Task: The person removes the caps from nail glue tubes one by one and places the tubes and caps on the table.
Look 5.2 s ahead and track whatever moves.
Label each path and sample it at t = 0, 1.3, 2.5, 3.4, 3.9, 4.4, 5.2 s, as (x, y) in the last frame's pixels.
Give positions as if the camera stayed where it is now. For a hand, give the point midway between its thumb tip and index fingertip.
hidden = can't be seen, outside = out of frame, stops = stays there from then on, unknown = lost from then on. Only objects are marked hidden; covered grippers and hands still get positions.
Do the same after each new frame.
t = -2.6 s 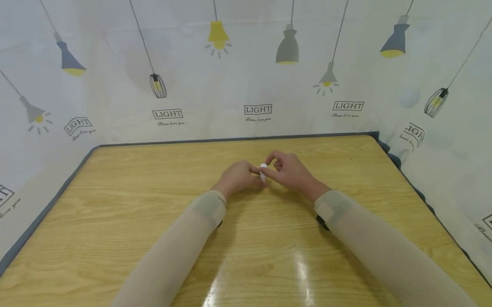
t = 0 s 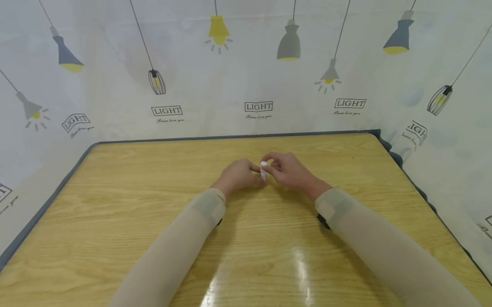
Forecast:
right hand: (262, 166) (263, 166) (264, 160) (270, 159) (274, 160) (272, 165) (274, 161)

